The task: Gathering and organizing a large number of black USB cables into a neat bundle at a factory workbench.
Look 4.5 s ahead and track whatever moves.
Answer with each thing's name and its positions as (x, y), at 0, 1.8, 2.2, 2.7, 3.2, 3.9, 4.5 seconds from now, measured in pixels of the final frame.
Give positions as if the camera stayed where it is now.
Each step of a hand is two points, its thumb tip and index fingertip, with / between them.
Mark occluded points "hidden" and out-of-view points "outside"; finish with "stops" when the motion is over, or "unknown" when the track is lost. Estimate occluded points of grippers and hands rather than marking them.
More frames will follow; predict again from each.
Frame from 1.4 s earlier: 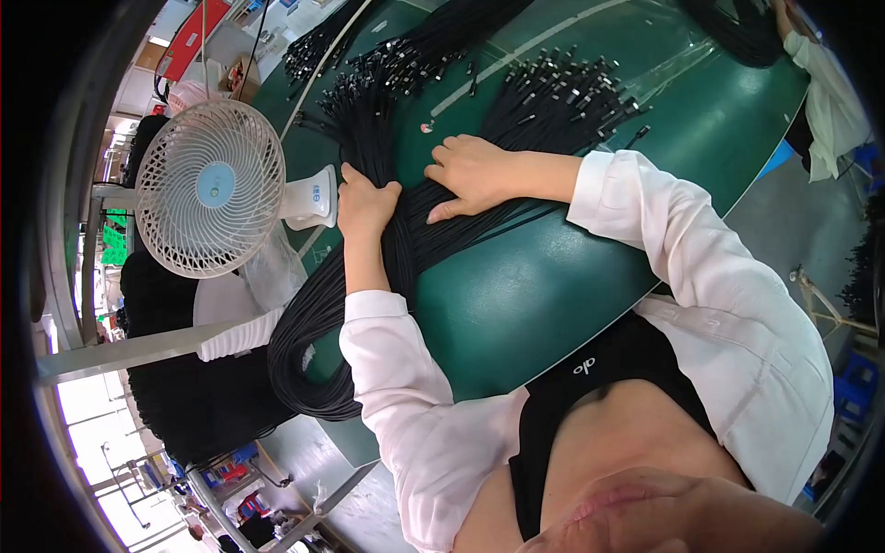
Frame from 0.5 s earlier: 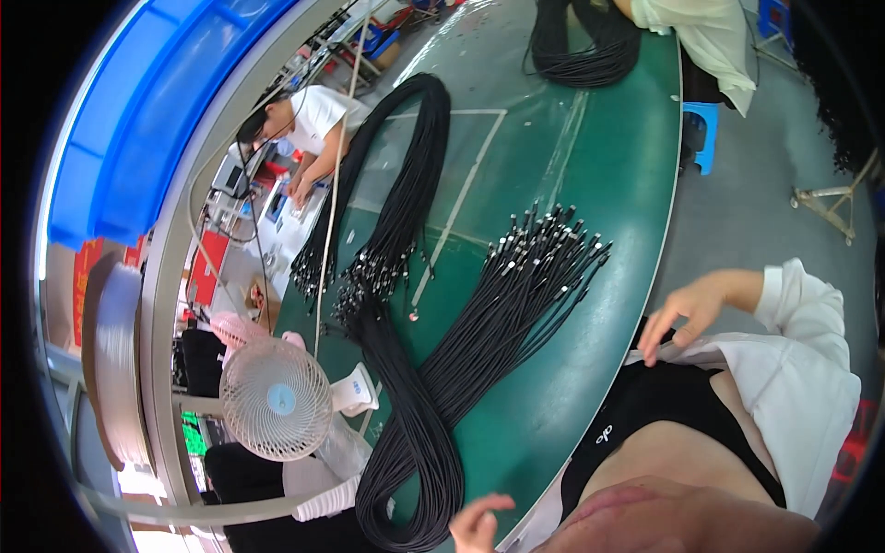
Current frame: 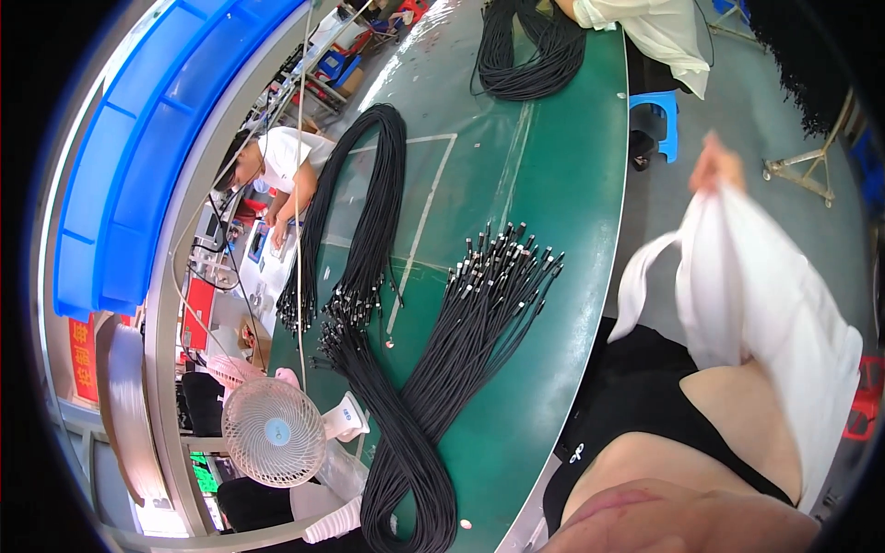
left hand: (524, 521)/(530, 512) outside outside outside outside outside (454, 408)/(441, 397)
right hand: (707, 138)/(705, 171) (740, 251)/(744, 254) (739, 259)/(743, 265) (705, 271)/(708, 276) (698, 286)/(702, 291) (705, 182)/(712, 193) (512, 20)/(499, 24)

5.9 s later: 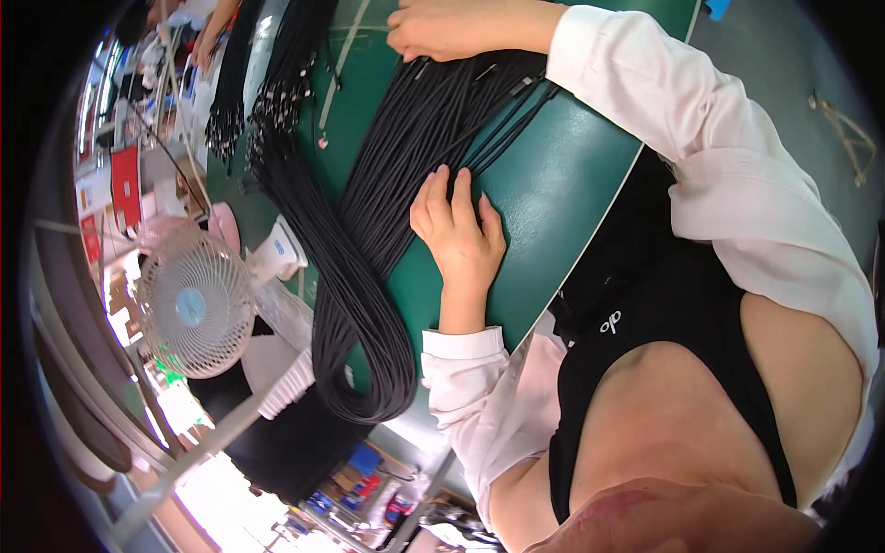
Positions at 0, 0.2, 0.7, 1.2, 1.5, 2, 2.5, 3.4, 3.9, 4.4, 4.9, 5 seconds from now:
bundle of black USB cables: (357, 256) (357, 256) (357, 256) (362, 238) (368, 218) (369, 202) (327, 243) (333, 228) (339, 233) (349, 224) (338, 231) (338, 226)
left hand: (480, 201)/(465, 172) (497, 186)/(473, 144) (489, 144)/(479, 109) (468, 115)/(428, 82) (469, 100)/(448, 85) (463, 85)/(448, 80) (287, 173)/(296, 161) (359, 156)/(323, 145) (366, 152)/(299, 136) (409, 149)/(360, 135) (314, 194)/(293, 179) (329, 188)/(302, 167)
right hand: (420, 57)/(418, 45) outside outside outside outside outside outside (149, 232)/(116, 228) (117, 316)/(99, 276) (165, 335)/(138, 298) (232, 132)/(246, 115) (264, 143)/(265, 130)

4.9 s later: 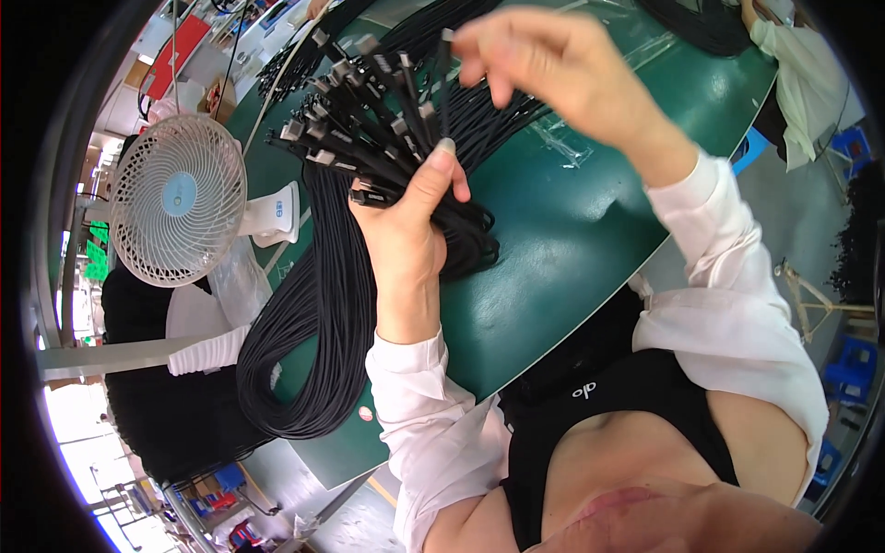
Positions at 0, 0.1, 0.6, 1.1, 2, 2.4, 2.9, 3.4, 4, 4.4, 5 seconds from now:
bundle of black USB cables: (353, 221) (357, 213) (338, 184) (332, 181) (332, 181) (330, 183) (346, 173) (344, 178) (346, 177) (343, 179) (351, 176)
left hand: (451, 147)/(431, 126) (467, 152)/(443, 123) (412, 138)/(387, 120) (409, 139)/(392, 115) (406, 134)/(391, 126) (395, 138)/(374, 128) (426, 138)/(413, 133) (422, 138)/(403, 121) (429, 145)/(406, 133) (439, 157)/(407, 114) (428, 132)/(415, 114)
right hand: (487, 46)/(458, 48) (494, 75)/(463, 71) (414, 82)/(416, 87) (430, 78)/(422, 87) (414, 121)/(410, 125) (417, 112)/(410, 119) (413, 83)/(412, 84) (461, 57)/(434, 87) (417, 114)/(415, 117) (426, 84)/(419, 97) (416, 89)/(428, 90)

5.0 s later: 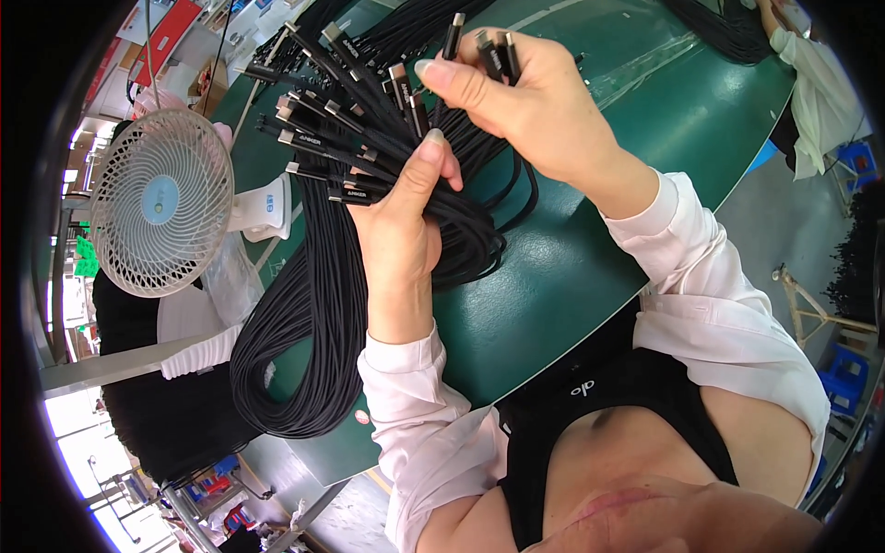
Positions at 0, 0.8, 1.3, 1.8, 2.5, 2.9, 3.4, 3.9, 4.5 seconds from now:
bundle of black USB cables: (348, 187) (347, 192) (349, 182) (342, 181) (348, 182) (351, 174) (371, 182) (481, 181) (500, 218)
left hand: (438, 139)/(423, 115) (426, 148)/(396, 123) (457, 150)/(417, 110) (414, 137)/(392, 120) (430, 140)/(404, 106) (429, 133)/(409, 106) (478, 153)/(462, 136) (574, 185)/(566, 162) (571, 220)/(562, 206)
right hand: (426, 89)/(439, 89) (435, 108)/(440, 113) (417, 131)/(417, 112) (420, 90)/(423, 101) (425, 106)/(422, 103) (431, 87)/(422, 88) (452, 122)/(445, 125) (675, 349)/(642, 280) (610, 197)/(600, 189)

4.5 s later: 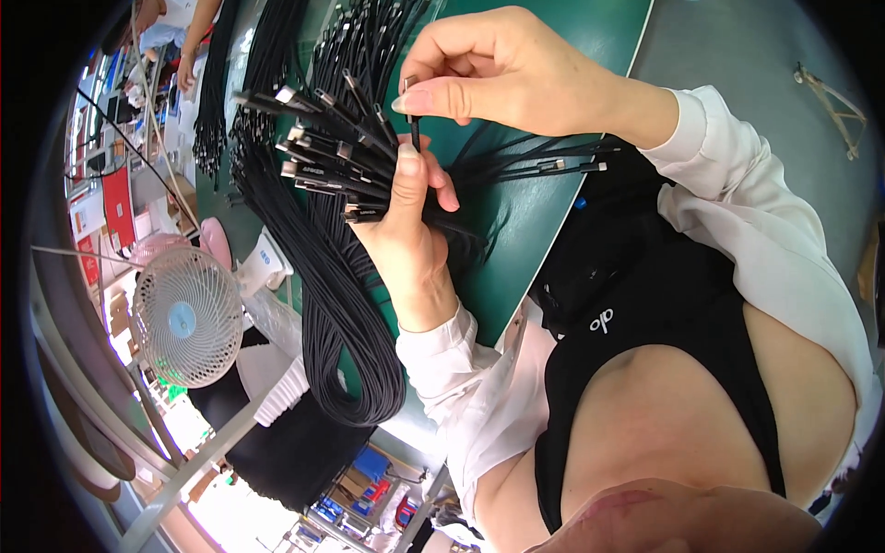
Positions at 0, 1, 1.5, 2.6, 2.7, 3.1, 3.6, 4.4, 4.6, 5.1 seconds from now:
bundle of black USB cables: (343, 200) (359, 197) (360, 187) (370, 181) (371, 185) (376, 175) (376, 178) (369, 185) (367, 191) (375, 180)
left hand: (414, 150)/(408, 139) (436, 135)/(419, 127) (439, 137)/(428, 126) (465, 133)/(454, 123) (462, 136)/(447, 125) (466, 144)/(446, 132) (470, 145)/(462, 135) (456, 139)/(448, 128) (456, 140)/(449, 131) (482, 132)/(466, 112)
right hand: (418, 107)/(416, 103) (447, 119)/(436, 119) (432, 127)/(427, 124) (477, 104)/(476, 105) (498, 71)/(493, 69) (471, 136)/(468, 100) (487, 115)/(495, 109) (473, 121)/(466, 98) (486, 133)/(488, 127) (548, 73)/(536, 47)

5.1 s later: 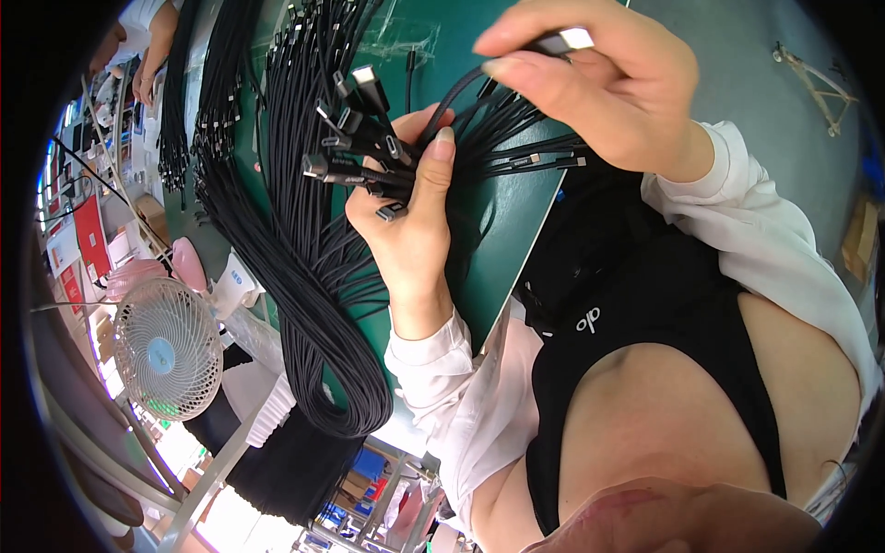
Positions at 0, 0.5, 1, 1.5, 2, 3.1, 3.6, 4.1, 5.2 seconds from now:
bundle of black USB cables: (332, 200) (328, 216) (332, 210) (327, 219) (339, 210) (327, 243) stops
left hand: (447, 136)/(429, 114) (425, 144)/(420, 133) (426, 136)/(406, 110) (442, 142)/(428, 131) (457, 149)/(443, 133) (431, 165)/(452, 151) (419, 161)/(444, 153) (420, 156)/(435, 146) (474, 172)/(466, 163)
right hand: (525, 69)/(509, 37) (485, 106)/(459, 77) (457, 119)/(445, 98) (456, 132)/(455, 119) (460, 86)/(431, 16) (412, 68)/(392, 77) (418, 135)/(420, 126) (446, 113)/(426, 115) (508, 150)/(488, 125)

